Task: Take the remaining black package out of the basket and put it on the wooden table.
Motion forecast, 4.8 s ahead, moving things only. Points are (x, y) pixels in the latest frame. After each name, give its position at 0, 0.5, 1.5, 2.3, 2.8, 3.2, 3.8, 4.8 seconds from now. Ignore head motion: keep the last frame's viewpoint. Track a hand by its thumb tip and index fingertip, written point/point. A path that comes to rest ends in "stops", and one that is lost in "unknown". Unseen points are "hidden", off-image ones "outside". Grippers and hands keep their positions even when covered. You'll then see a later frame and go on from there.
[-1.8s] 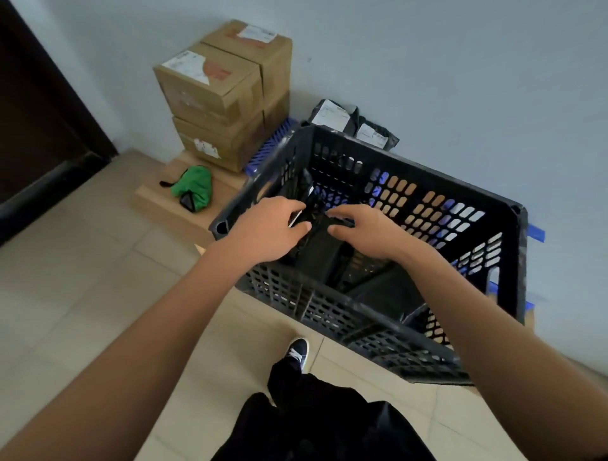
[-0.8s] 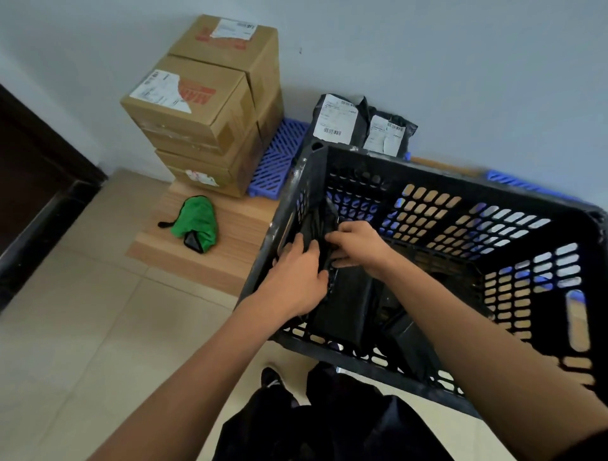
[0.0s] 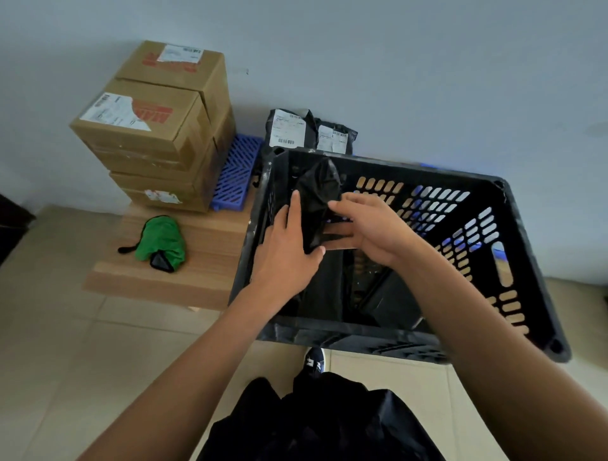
black package with torn-open top and white label: (313, 219) (309, 214) (335, 201) (438, 166) (434, 157) (390, 132) (319, 84) (288, 132)
left hand: (324, 246)/(294, 187) (319, 233)/(293, 164) (324, 218)/(308, 177) (403, 174)/(412, 145) (403, 169)/(405, 137) (372, 154)/(369, 115) (304, 99)/(298, 80) (277, 144)/(276, 132)
right hand: (329, 205)/(319, 213) (338, 189)/(322, 196) (361, 208)/(392, 164) (467, 180)/(479, 144) (462, 170)/(457, 145) (407, 161)/(411, 127) (335, 104)/(335, 82) (304, 148)/(298, 128)

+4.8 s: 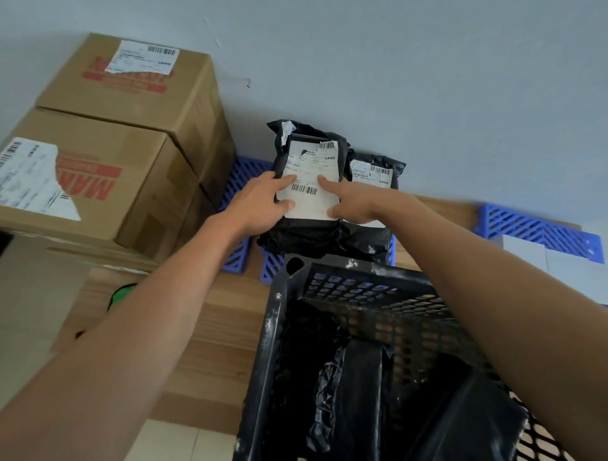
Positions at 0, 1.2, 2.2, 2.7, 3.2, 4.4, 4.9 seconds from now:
flat crinkled black package with white label: (318, 394) (318, 394) (321, 378) (360, 374) (431, 436) (468, 425) (526, 422)
left hand: (292, 199)/(291, 175) (375, 347)/(373, 312) (319, 403)/(304, 379) (385, 413)/(355, 362) (479, 443)/(403, 383) outside/(404, 396) outside/(476, 419)
right hand: (332, 208)/(323, 171) (411, 344)/(391, 331) (320, 364)/(329, 354) (373, 372)/(367, 362) (483, 396)/(434, 397) (526, 458)/(549, 381) (577, 457)/(591, 395)

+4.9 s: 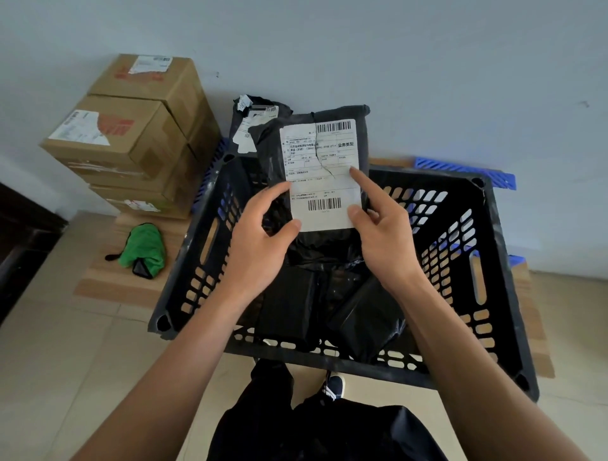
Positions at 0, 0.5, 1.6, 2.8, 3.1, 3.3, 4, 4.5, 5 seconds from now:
flat crinkled black package with white label: (318, 185) (313, 127) (308, 128) (314, 142) (314, 149) (313, 148) (318, 137) stops
left hand: (297, 220)/(289, 181) (288, 162)/(283, 113) (297, 132)/(300, 116) (285, 147)/(288, 132) (287, 147)/(292, 137) (286, 144)/(291, 131) (284, 103)/(285, 92) (289, 208)/(290, 201) (288, 261)/(277, 248)
right hand: (354, 210)/(354, 172) (348, 146)/(350, 109) (332, 130)/(327, 115) (315, 160)/(304, 140) (306, 167)/(299, 148) (305, 163)/(300, 145) (306, 115)/(296, 101) (322, 236)/(316, 226) (323, 278)/(327, 269)

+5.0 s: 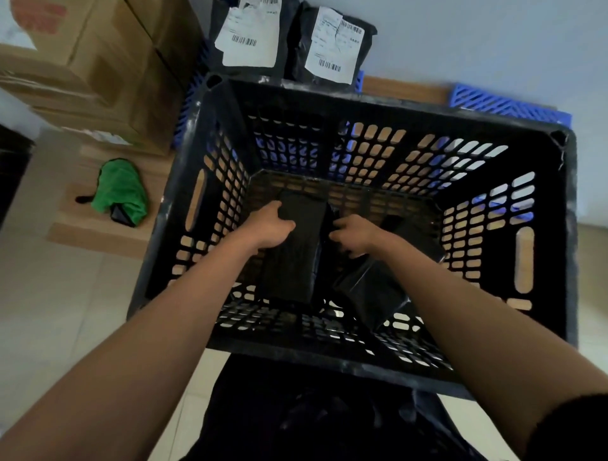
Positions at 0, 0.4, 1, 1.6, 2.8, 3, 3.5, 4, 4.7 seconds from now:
long boxy black package with white label: (296, 247) (296, 248) (302, 210) (291, 175) (319, 160) (307, 155) (329, 158) (327, 157) outside
left hand: (293, 218)/(279, 200) (293, 224)/(280, 202) (292, 197)/(280, 165) (325, 212)/(262, 139) (325, 217)/(278, 134) (300, 201)/(305, 165) (277, 183)/(274, 135) (288, 178)/(252, 90) outside
right hand: (331, 236)/(335, 223) (330, 242)/(321, 232) (333, 225)/(319, 196) (358, 231)/(351, 163) (340, 216)/(327, 198) (343, 208)/(317, 197) (352, 211)/(368, 173) (373, 207)/(408, 129) (391, 14)/outside

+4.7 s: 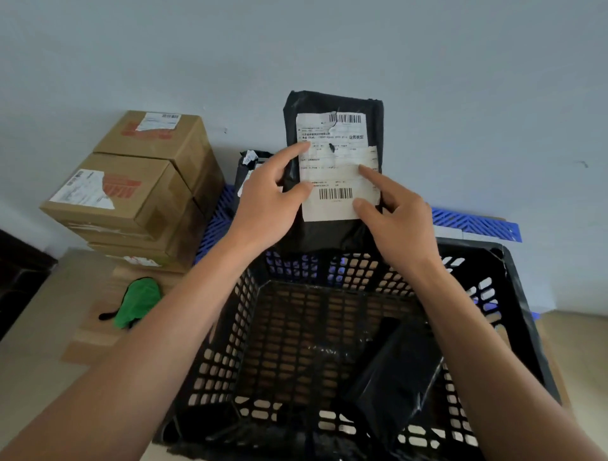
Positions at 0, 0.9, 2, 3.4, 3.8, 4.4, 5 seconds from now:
long boxy black package with white label: (334, 171) (323, 184) (317, 191) (312, 184) stops
boxy black package with ripped label: (394, 378) (394, 378) (394, 378) (391, 378) (394, 376) (367, 337) (342, 311)
left hand: (308, 183)/(307, 140) (309, 192)/(315, 172) (306, 196)/(308, 181) (375, 347)/(373, 336) (384, 367)/(376, 346) (379, 360)/(361, 311) (359, 343)/(329, 274)
right hand: (358, 199)/(363, 164) (332, 196)/(330, 175) (331, 202)/(330, 188) (408, 367)/(430, 362) (413, 363)/(419, 362) (401, 319)/(398, 319) (376, 286)/(390, 259)

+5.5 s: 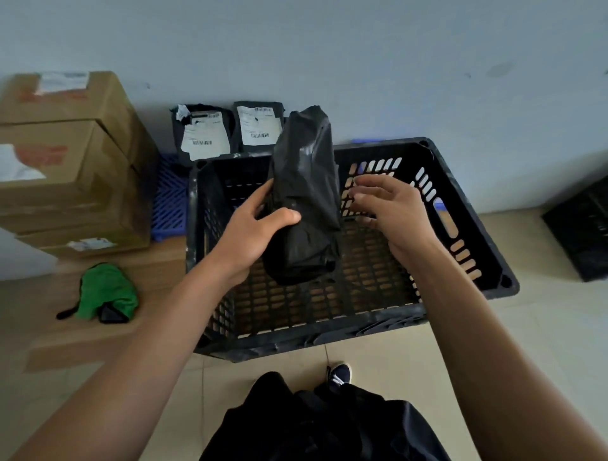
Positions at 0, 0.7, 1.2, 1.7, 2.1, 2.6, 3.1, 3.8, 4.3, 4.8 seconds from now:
boxy black package with ripped label: (304, 195) (289, 177) (294, 174) (285, 142) (264, 83) (216, 76) (209, 117) (213, 128) stops
left hand: (305, 214)/(290, 178) (262, 215)/(258, 171) (276, 191)/(261, 155) (257, 161)/(254, 124) (244, 108)/(212, 52) (204, 87)/(195, 60) (198, 125)/(192, 107) (203, 134)/(193, 119) (174, 129)/(168, 118) (51, 222)/(52, 208)
right hand: (355, 195)/(354, 182) (319, 202)/(326, 182) (329, 201)/(349, 157) (325, 184)/(325, 124) (303, 115)/(300, 65) (249, 83)/(238, 56) (229, 121)/(222, 104) (233, 135)/(225, 119) (196, 117)/(184, 103) (93, 202)/(94, 185)

